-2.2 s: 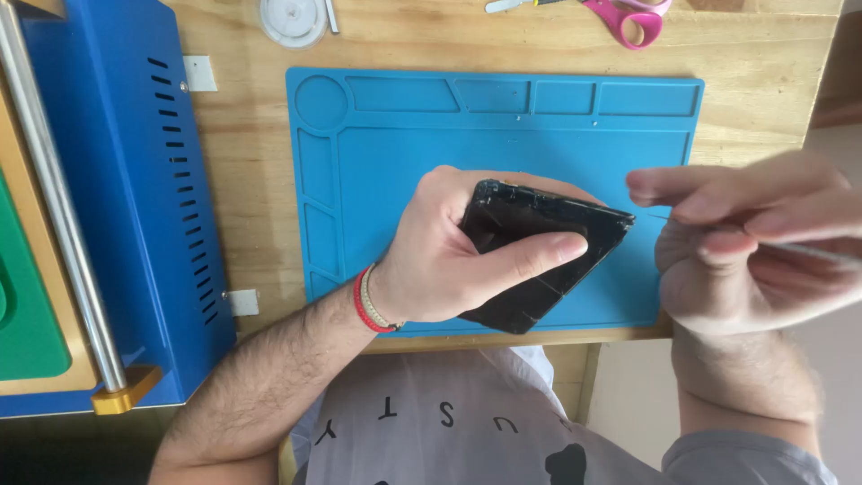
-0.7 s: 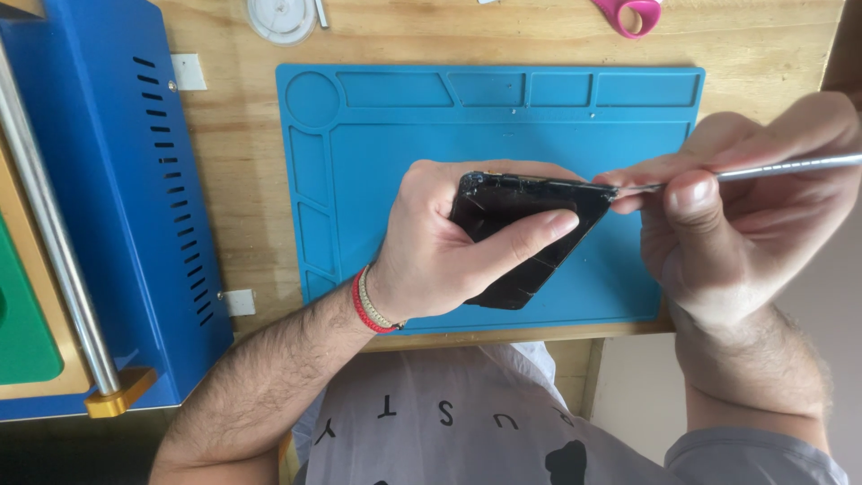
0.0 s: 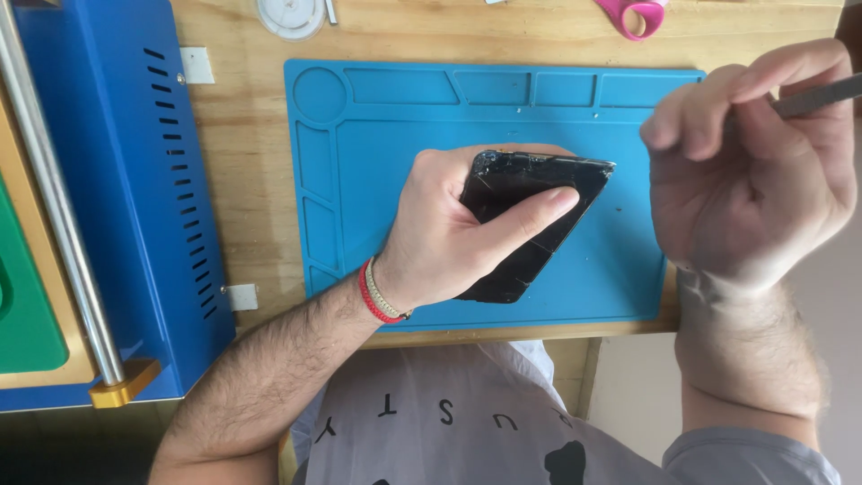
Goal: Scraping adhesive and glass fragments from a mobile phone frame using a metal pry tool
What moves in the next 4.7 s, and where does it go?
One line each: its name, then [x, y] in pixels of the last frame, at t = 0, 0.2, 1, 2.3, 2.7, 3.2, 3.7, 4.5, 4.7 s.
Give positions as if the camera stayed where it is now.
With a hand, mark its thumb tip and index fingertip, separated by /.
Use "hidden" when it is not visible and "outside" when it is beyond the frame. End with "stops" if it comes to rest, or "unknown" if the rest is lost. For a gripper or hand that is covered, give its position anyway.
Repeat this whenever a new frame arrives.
metal pry tool: [805, 101] [778, 142] [776, 209] [660, 248] [724, 181] [675, 205] [763, 142] [788, 146] [767, 158]
left hand: [568, 199]/[580, 169] [563, 189]/[574, 166] [565, 185]/[577, 173] [562, 189]/[572, 165] [567, 196]/[579, 168] [564, 203]/[576, 171] [576, 222]/[591, 196] [572, 209]/[589, 182] [573, 208]/[591, 184]
right hand: [748, 102]/[747, 95] [642, 148]/[641, 145] [609, 163]/[617, 153] [633, 144]/[627, 165] [620, 127]/[635, 131] [585, 181]/[588, 176] outside/[678, 129] [762, 157]/[743, 132] [708, 171]/[727, 143]

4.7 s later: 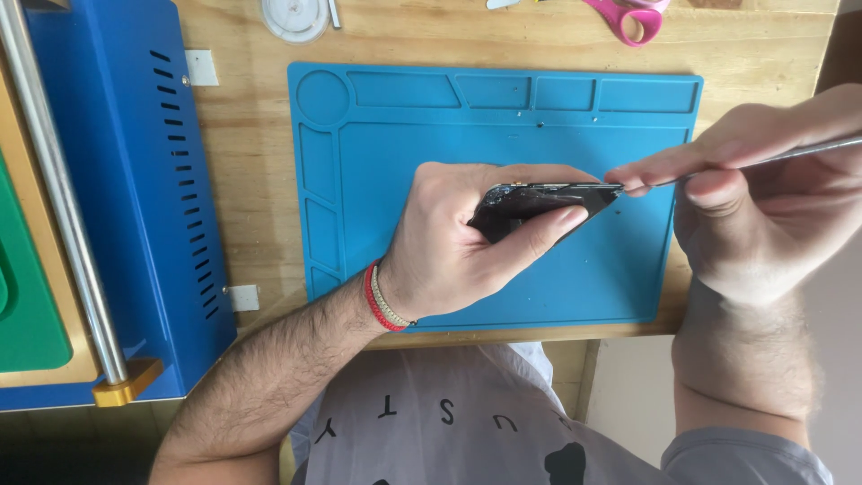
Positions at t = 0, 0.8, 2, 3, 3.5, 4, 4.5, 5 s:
cracked black mobile phone: [539, 210] [528, 223] [514, 229] stops
metal pry tool: [761, 160] [741, 135] [725, 112] [711, 92] [705, 88] [725, 103] [719, 105] [707, 92]
left hand: [571, 209]/[589, 186] [568, 200]/[578, 173] [565, 190]/[580, 176] [561, 193]/[579, 176] [560, 191]/[564, 188] [555, 185]/[564, 174] [555, 183]/[566, 169] [561, 194]/[569, 191]
right hand: [703, 173]/[722, 146] [672, 147]/[679, 135] [663, 131]/[686, 118] [643, 143]/[658, 132] [651, 146]/[658, 131] [650, 122]/[676, 107] [641, 127]/[662, 119] [633, 143]/[647, 126]

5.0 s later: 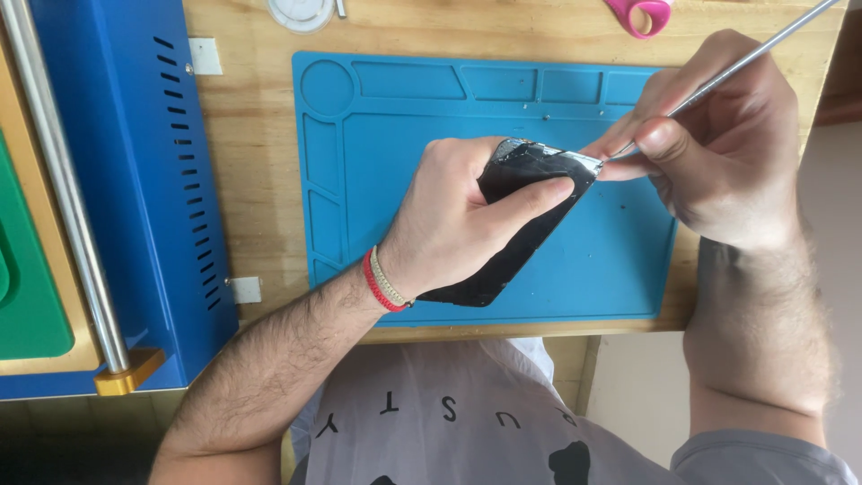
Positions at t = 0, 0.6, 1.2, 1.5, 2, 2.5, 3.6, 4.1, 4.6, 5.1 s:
cracked black mobile phone: [517, 222] [514, 220] [514, 217] [513, 215] [519, 219] [519, 219] [520, 215] [525, 222] [508, 201] [460, 155]
metal pry tool: [721, 78] [723, 75] [733, 77] [729, 81] [738, 79] [739, 89] [735, 88] [743, 88] [737, 64] [599, 175]
left hand: [570, 182]/[577, 181] [567, 180]/[540, 206] [565, 173]/[547, 192] [566, 174]/[564, 172] [574, 178]/[586, 164] [571, 177]/[571, 158] [570, 177]/[566, 151] [573, 190]/[573, 164] [554, 155]/[548, 125] [479, 83]/[473, 70]
right hand: [644, 131]/[658, 114] [644, 122]/[663, 104] [655, 119]/[675, 98] [656, 116]/[672, 97] [666, 118]/[678, 100] [668, 117]/[688, 102] [670, 119]/[688, 99] [658, 137]/[674, 123] [594, 107]/[617, 105] [540, 126]/[548, 141]

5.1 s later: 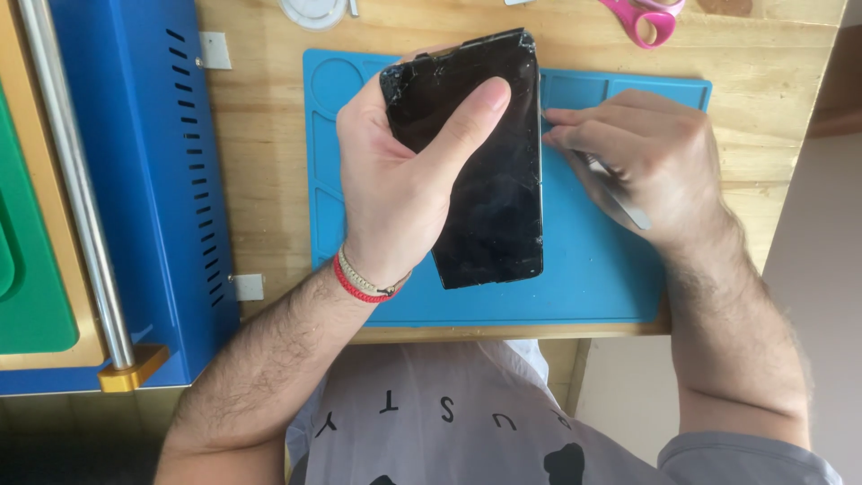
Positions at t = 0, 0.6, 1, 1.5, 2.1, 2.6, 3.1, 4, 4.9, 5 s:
cracked black mobile phone: [478, 159] [482, 158] [482, 160] [538, 226] [532, 274] [546, 235] [543, 213] stops
metal pry tool: [606, 182] [629, 193] [713, 155] [753, 102] [751, 105] [775, 83] [772, 139] [777, 155] stops
left hand: [501, 90]/[495, 77] [505, 92]/[494, 76] [506, 95]/[490, 85] [580, 211]/[603, 148] [539, 290]/[614, 230] [597, 231]/[585, 196] [592, 182]/[558, 165] [594, 189]/[561, 175] [589, 186]/[559, 166] [591, 184]/[562, 165]
right hand: [550, 133]/[557, 147] [563, 172]/[569, 173] [628, 149]/[633, 128] [636, 117]/[639, 119] [656, 157]/[669, 161] [692, 115]/[673, 116] [697, 162]/[710, 133] [697, 166]/[723, 143] [692, 164]/[717, 141] [686, 159]/[679, 154]

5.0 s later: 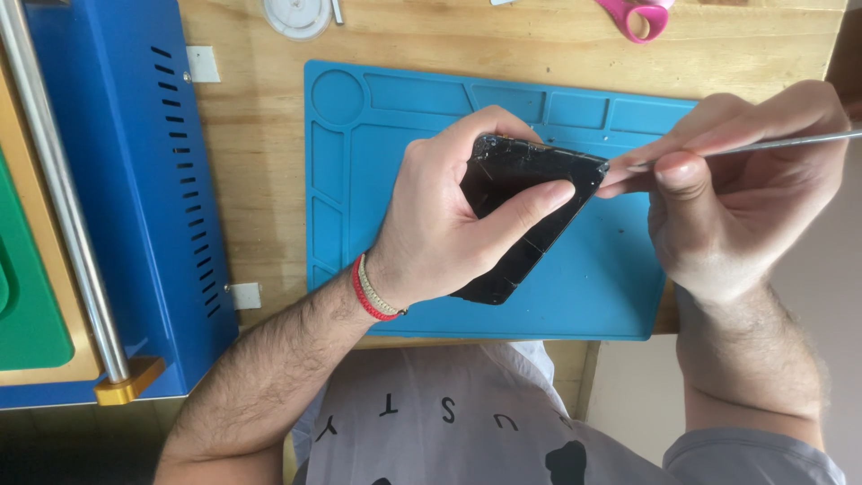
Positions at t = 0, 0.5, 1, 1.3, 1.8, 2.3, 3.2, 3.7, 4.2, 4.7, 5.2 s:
metal pry tool: [754, 147] [754, 151] [750, 152] [752, 145] [744, 138] [744, 143] [737, 127] [737, 120] [730, 118] [728, 117] [729, 101]
right hand: [665, 158]/[662, 152] [669, 157]/[677, 152] [666, 158]/[694, 137] [670, 152]/[694, 125] [669, 150]/[691, 124] [656, 154]/[674, 142] [652, 143]/[681, 115] [641, 155]/[678, 132] [638, 157]/[674, 135] [631, 158]/[660, 139] [630, 167]/[652, 145]

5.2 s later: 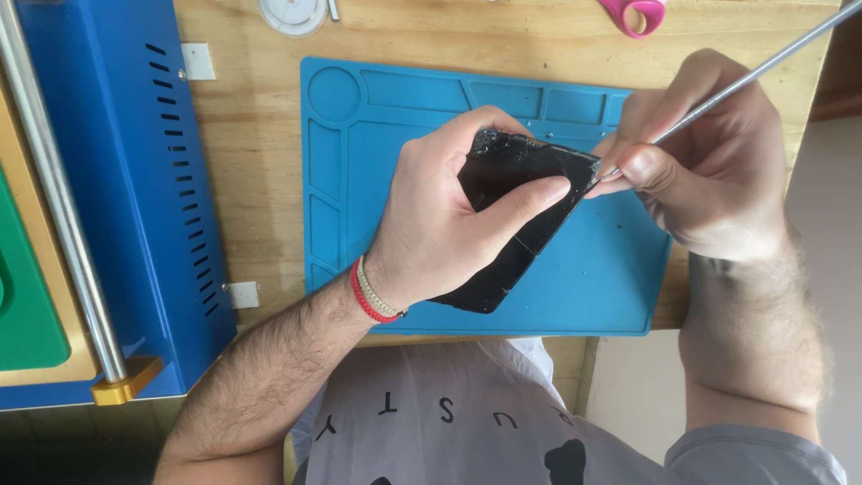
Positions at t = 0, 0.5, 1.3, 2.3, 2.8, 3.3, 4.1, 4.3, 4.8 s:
cracked black mobile phone: [516, 218] [513, 221] [502, 210] [536, 243] [534, 242] [531, 247] [462, 196] [454, 187] [461, 191]
metal pry tool: [727, 92] [716, 83] [728, 78] [750, 83] [752, 81] [798, 64] [584, 170] [554, 169] [570, 115]
left hand: [566, 182]/[529, 172] [563, 182]/[527, 168] [549, 160]/[518, 142] [589, 236]/[605, 186] [583, 229]/[597, 190] [586, 237]/[585, 212] [480, 117]/[469, 62] [462, 97]/[455, 43] [473, 108]/[451, 58]
right hand: [629, 160]/[650, 137] [630, 155]/[651, 133] [665, 126]/[673, 113] [630, 143]/[645, 127] [655, 116]/[667, 108] [711, 92]/[701, 86] [565, 172]/[543, 173] [537, 193]/[561, 203] [599, 110]/[568, 90]

